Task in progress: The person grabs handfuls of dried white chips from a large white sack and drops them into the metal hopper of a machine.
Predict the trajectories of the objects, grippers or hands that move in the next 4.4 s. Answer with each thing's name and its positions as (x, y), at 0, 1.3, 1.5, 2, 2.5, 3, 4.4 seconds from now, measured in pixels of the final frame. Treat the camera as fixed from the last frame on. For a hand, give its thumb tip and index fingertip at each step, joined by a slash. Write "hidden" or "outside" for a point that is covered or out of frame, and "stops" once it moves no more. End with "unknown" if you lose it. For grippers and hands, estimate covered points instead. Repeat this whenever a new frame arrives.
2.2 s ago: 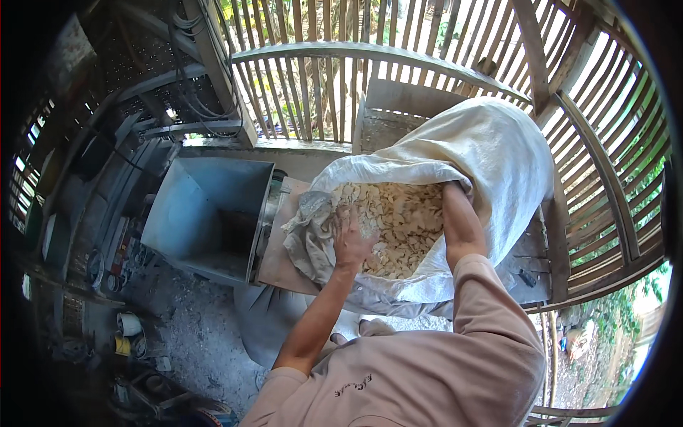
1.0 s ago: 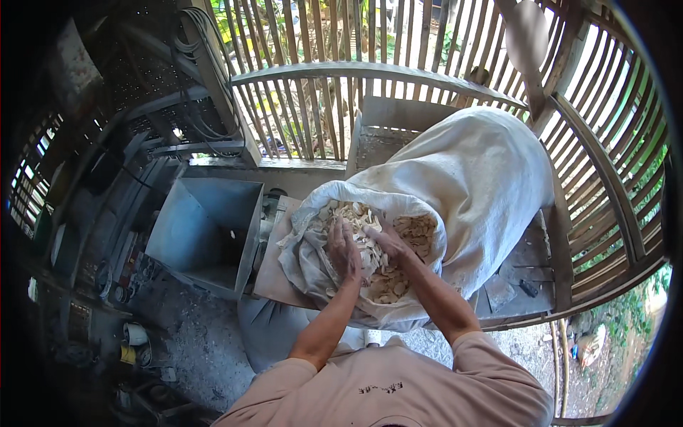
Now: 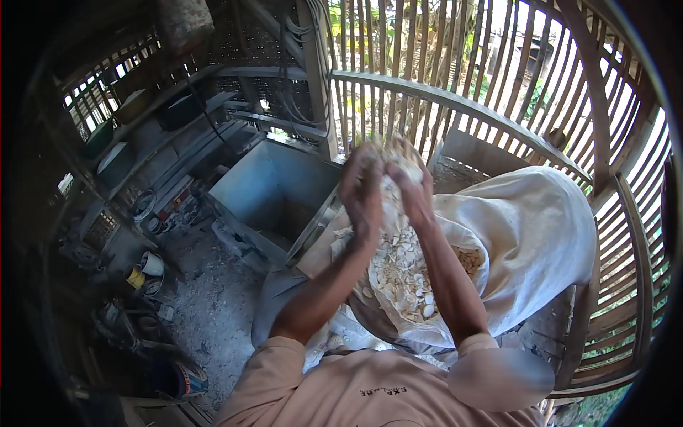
handful of dried white chips: (388, 163) (268, 170) (269, 176) (266, 178) (269, 184) hidden hidden
left hand: (376, 164)/(371, 148) (258, 171)/(256, 166) (258, 174)/(256, 168) (259, 181)/(256, 174) (270, 190)/(261, 181) (262, 184)/(260, 175) (399, 236)/(396, 222)
right hand: (387, 167)/(398, 143) (276, 179)/(277, 154) (280, 180)/(272, 159) (278, 181)/(279, 172) (280, 175)/(282, 159) (425, 287)/(436, 256) (400, 256)/(421, 231)

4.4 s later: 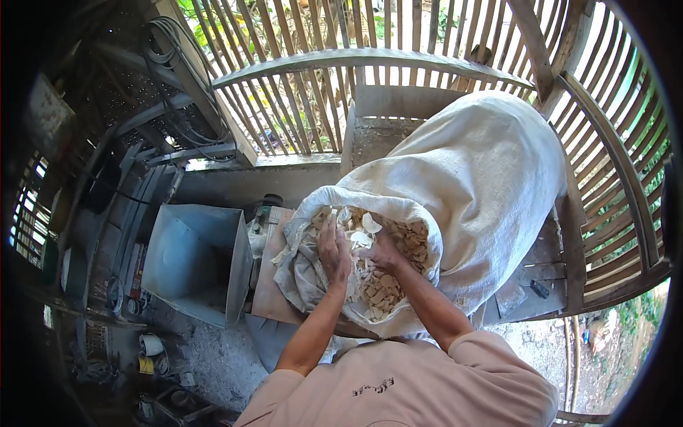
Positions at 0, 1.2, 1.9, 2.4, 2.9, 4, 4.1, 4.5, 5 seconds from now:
handful of dried white chips: (360, 236) (336, 201) (194, 237) (205, 251) (189, 242) hidden hidden hidden hidden
left hand: (340, 232)/(332, 216) (321, 221)/(307, 203) (172, 241)/(173, 239) (188, 239)/(185, 237) (198, 242)/(185, 231) (207, 255)/(190, 247) (196, 253)/(182, 244) (365, 286)/(352, 264) (373, 250)/(335, 226)
right hand: (350, 251)/(363, 212) (335, 213)/(335, 185) (180, 248)/(185, 230) (217, 242)/(206, 231) (207, 234)/(209, 229) (342, 254)/(341, 240) (368, 241)/(367, 226) (389, 150)/(385, 146) (354, 187)/(354, 176)

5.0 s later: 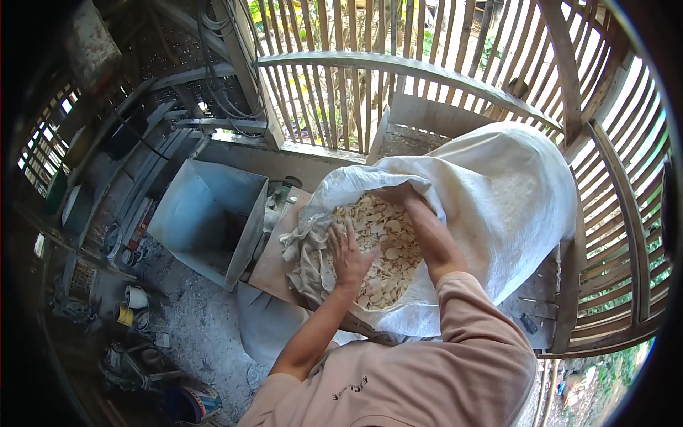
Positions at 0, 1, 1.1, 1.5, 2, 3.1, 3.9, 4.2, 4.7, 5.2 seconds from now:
handful of dried white chips: hidden (375, 252) (374, 253) (372, 239) (374, 225) (200, 198) (211, 212) (208, 209) (206, 214) (213, 228)
left hand: (374, 251)/(342, 221) (401, 284)/(352, 244) (402, 278)/(352, 241) (390, 255)/(360, 230) (394, 246)/(369, 216) (210, 218)/(196, 195) (215, 227)/(206, 213) (217, 224)/(204, 216) (214, 222)/(204, 219) (209, 224)/(211, 214)
right hand: (367, 188)/(368, 179) (369, 231)/(383, 232) (368, 232)/(378, 236) (375, 232)/(368, 229) (382, 217)/(373, 211) (206, 207)/(208, 187) (219, 205)/(215, 182) stops

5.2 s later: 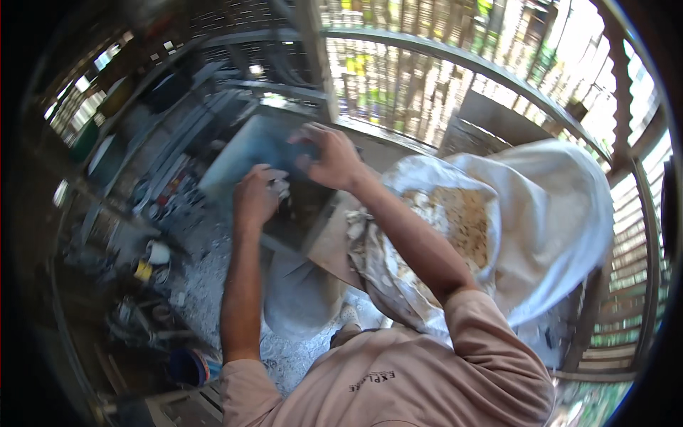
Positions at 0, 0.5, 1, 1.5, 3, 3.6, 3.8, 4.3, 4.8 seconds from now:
handful of dried white chips: hidden hidden (443, 249) (432, 246) (461, 207) (305, 94) (273, 136) (270, 165) (274, 166)
left hand: (277, 185)/(281, 175) (368, 246)/(376, 231) (435, 280)/(437, 232) (439, 214)/(425, 188) (447, 195)/(450, 191) (275, 88)/(286, 83) (240, 122)/(250, 123) (250, 159)/(246, 162) (256, 157)/(256, 169)
right hand: (304, 162)/(299, 141) (444, 278)/(469, 243) (438, 275)/(465, 237) (429, 279)/(470, 245) (446, 221)/(468, 201) (291, 121)/(312, 78) (260, 150)/(273, 115) (275, 182)/(278, 145) (278, 181)/(283, 149)

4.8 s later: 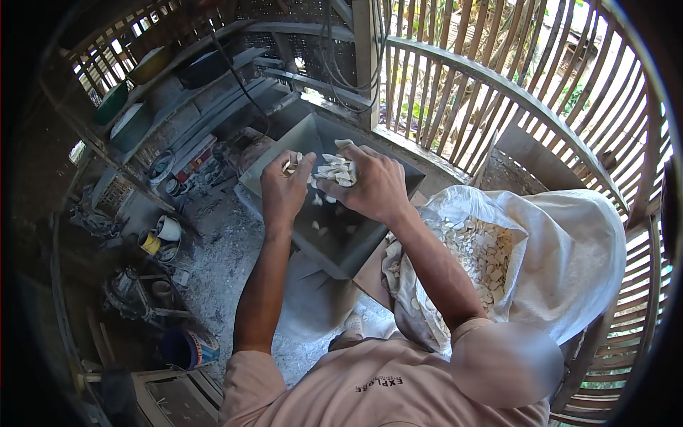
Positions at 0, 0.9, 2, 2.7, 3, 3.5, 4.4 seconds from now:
handful of dried white chips: hidden hidden hidden hidden (464, 275) (463, 259) (491, 202)
left hand: (309, 157)/(306, 169) (324, 175)/(317, 173) (454, 303)/(459, 267) (466, 310)/(448, 255) (468, 307)/(442, 255) (469, 276)/(456, 249) (495, 213)/(488, 183)
right hand: (330, 187)/(340, 154) (347, 195)/(365, 157) (521, 231)/(522, 237) (467, 250)/(476, 247) (474, 266)/(488, 247) (466, 261)/(464, 247) (503, 197)/(490, 178)

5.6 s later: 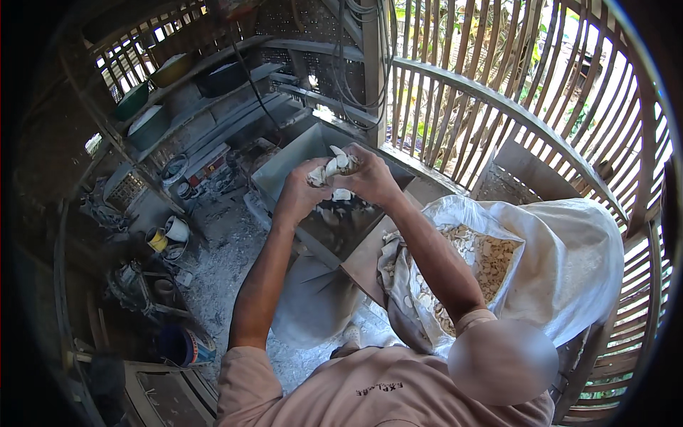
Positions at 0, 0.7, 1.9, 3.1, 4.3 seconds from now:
left hand: (332, 187)/(332, 164) (323, 182)/(323, 171) (321, 173)/(319, 163) (469, 279)/(456, 232) (499, 259)/(492, 228)
right hand: (331, 184)/(341, 163) (333, 186)/(342, 164) (428, 198)/(438, 190) (486, 224)/(492, 226) (507, 229)/(498, 222)

